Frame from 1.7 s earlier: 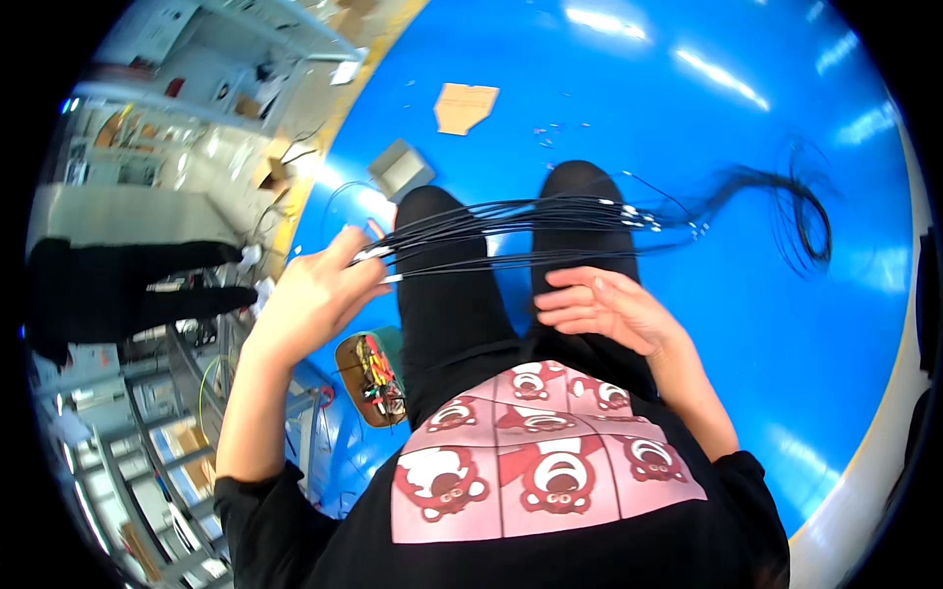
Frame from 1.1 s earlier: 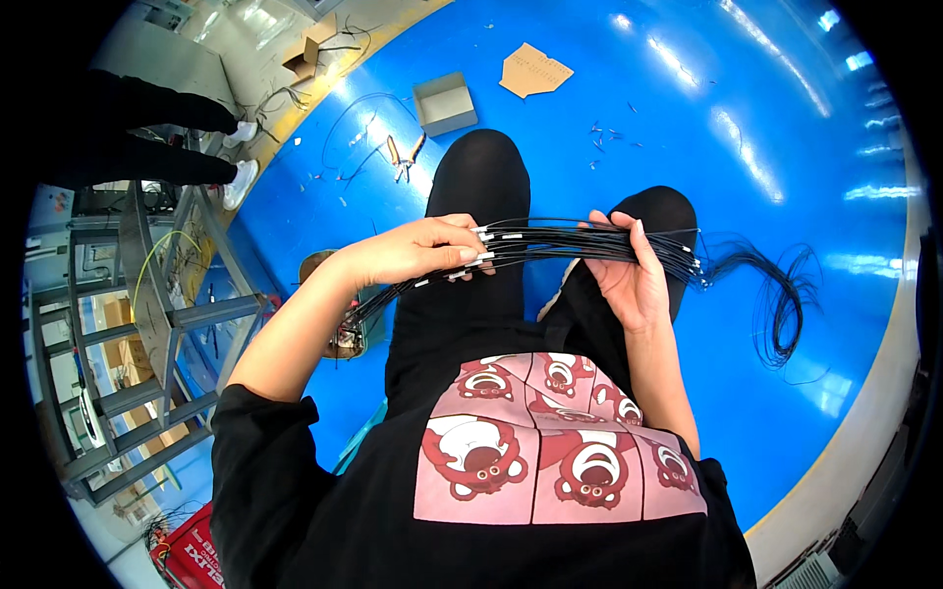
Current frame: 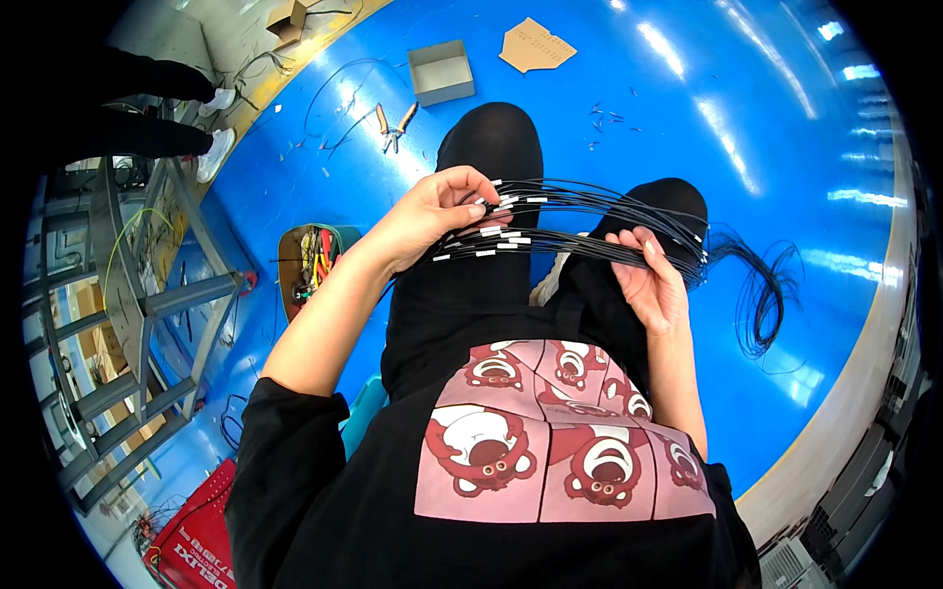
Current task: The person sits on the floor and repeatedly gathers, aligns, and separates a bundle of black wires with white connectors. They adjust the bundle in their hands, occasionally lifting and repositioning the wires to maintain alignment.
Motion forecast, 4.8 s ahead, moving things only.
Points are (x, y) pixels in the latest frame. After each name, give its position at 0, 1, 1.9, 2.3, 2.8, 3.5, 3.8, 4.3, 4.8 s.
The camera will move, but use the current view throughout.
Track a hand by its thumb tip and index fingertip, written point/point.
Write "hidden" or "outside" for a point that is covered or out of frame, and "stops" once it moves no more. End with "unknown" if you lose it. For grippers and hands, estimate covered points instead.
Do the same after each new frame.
left hand: (492, 208)/(500, 199) (491, 203)/(499, 199) (477, 212)/(465, 206) (476, 223)/(477, 215) (482, 218)/(471, 213) (493, 211)/(482, 215) (492, 211)/(486, 205) (498, 221)/(491, 220) (500, 220)/(486, 226)
right hand: (651, 244)/(636, 228) (653, 223)/(645, 231) (652, 227)/(645, 236) (654, 228)/(652, 251) (656, 236)/(653, 258) (655, 239)/(648, 254) (655, 241)/(647, 249) (654, 240)/(651, 258) (653, 240)/(643, 246)

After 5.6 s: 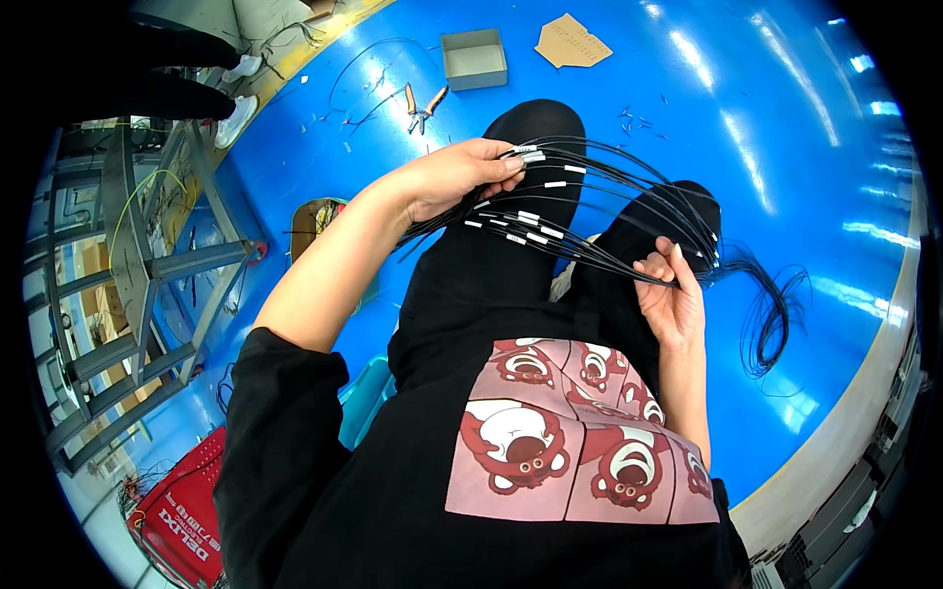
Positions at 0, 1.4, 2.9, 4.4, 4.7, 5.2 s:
left hand: (524, 163)/(522, 181) (537, 198)/(541, 179) (514, 236)/(534, 206) (540, 231)/(543, 204) (546, 218)/(544, 198) (548, 208)/(543, 193)
right hand: (678, 247)/(663, 245) (683, 259)/(672, 247) (658, 299)/(657, 271) (652, 270)/(651, 256) (641, 276)/(642, 264) (640, 274)/(635, 261)

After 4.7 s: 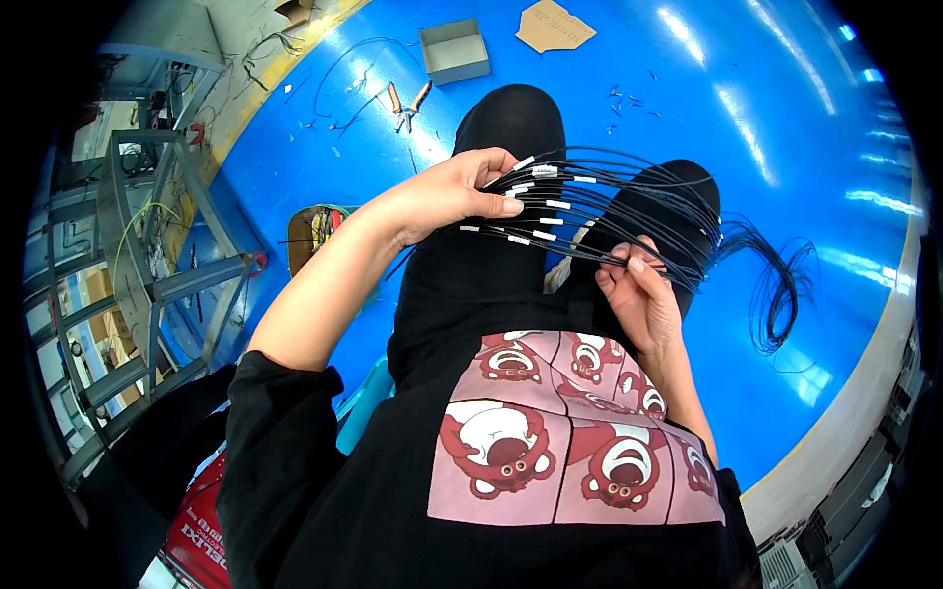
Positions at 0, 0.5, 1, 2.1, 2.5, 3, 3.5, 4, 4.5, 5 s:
bundle of black wires with white sleeves: (601, 214) (603, 209) (603, 211) (662, 247) (701, 265) (670, 244) (672, 243) (709, 246) (695, 239) (692, 231)
left hand: (529, 209)/(528, 188) (531, 198)/(527, 182) (528, 209)/(530, 188) (440, 270)/(432, 264) (624, 254)/(608, 244) (538, 210)/(507, 227) (518, 205)/(480, 231) (458, 138)/(428, 170) (423, 126)/(375, 156) (415, 107)/(376, 134)
right hand: (636, 261)/(637, 249) (635, 260)/(630, 246) (623, 268)/(621, 238) (675, 239)/(658, 215) (649, 249)/(623, 221) (693, 285)/(675, 273) (690, 252)/(679, 248) (746, 282)/(742, 267) (745, 290)/(740, 277) (780, 305)/(782, 295)

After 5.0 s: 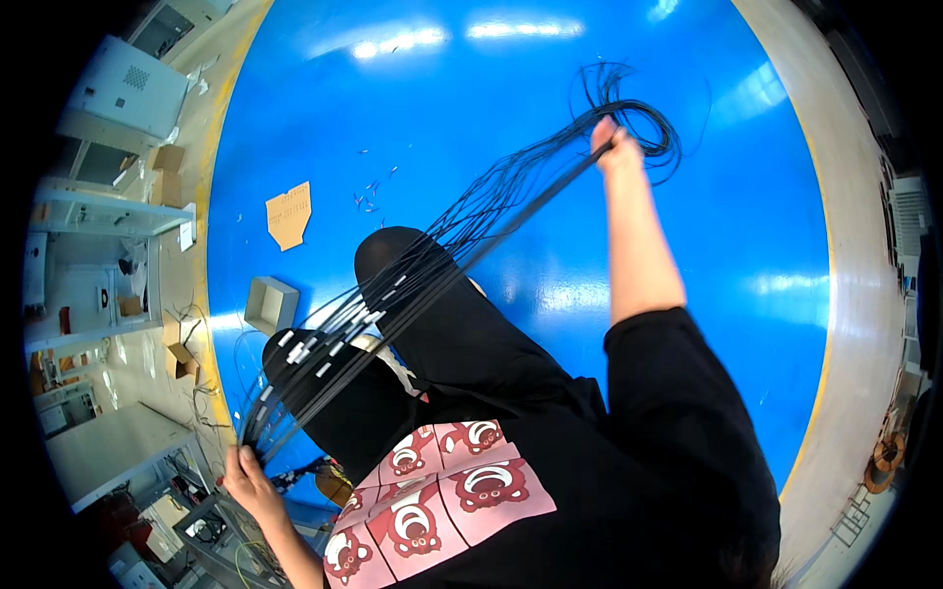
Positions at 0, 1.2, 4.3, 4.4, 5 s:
bundle of black wires with white sleeves: (427, 268) (373, 320) (470, 277) (454, 272) (445, 276)
left hand: (238, 442)/(247, 459) (297, 444)/(303, 464) (342, 394)/(337, 421) (344, 389)/(338, 417) (319, 437)/(321, 456)
right hand: (626, 130)/(616, 123) (380, 385)/(383, 386) (672, 102)/(672, 96) (651, 126)/(649, 116) (481, 218)/(471, 233)

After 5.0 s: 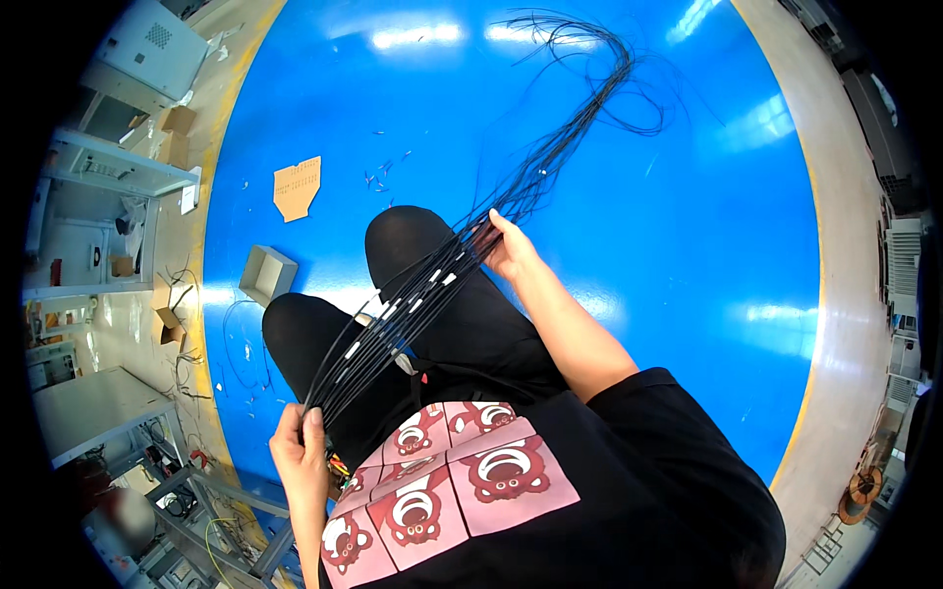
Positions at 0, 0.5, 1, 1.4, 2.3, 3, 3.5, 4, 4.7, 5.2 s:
bundle of black wires with white sleeves: (457, 258) (441, 256) (421, 264) (416, 289) (382, 289) (407, 282) (410, 280) (421, 277) (449, 267) (459, 228)
left hand: (314, 410)/(314, 430) (274, 397)/(282, 418) (253, 395)/(265, 414) (290, 405)/(297, 422) (293, 400)/(297, 417) (283, 395)/(288, 414) (274, 399)/(276, 421) (283, 395)/(290, 415) (439, 339)/(431, 304) (531, 274)/(529, 287)
right hand: (492, 208)/(481, 221) (590, 198)/(587, 201) (593, 259)/(593, 263) (521, 244)/(514, 232) (388, 331)/(384, 323) (457, 335)/(462, 337) (495, 289)/(504, 293) (542, 283)/(540, 280) (554, 269)/(553, 268) (558, 267)/(529, 284)

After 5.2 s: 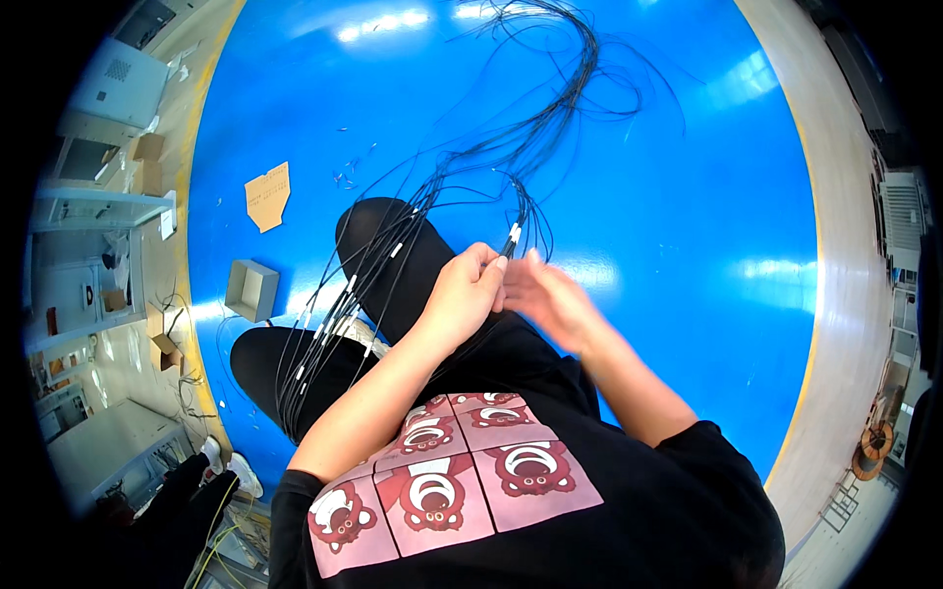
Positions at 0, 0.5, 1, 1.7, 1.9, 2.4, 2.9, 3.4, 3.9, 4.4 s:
bundle of black wires with white sleeves: (420, 221) (421, 219) (421, 213) (419, 211) (421, 210) (384, 267) (357, 295) (367, 286) (393, 265) (401, 252)
left hand: (502, 261)/(503, 275) (515, 282)/(501, 284) (526, 308)/(514, 311) (536, 317)/(525, 317) (538, 326)/(525, 323) (535, 346)/(533, 319) (291, 405)/(291, 398) (346, 392)/(340, 377) (368, 357)/(373, 345) (382, 369)/(385, 371)
right hand: (531, 251)/(502, 272) (530, 209)/(520, 213) (547, 168)/(539, 169) (576, 189)/(573, 188) (563, 185)/(559, 184) (575, 169)/(585, 161) (377, 364)/(366, 349) (350, 362)/(345, 362) (367, 353)/(349, 361) (445, 242)/(426, 254)

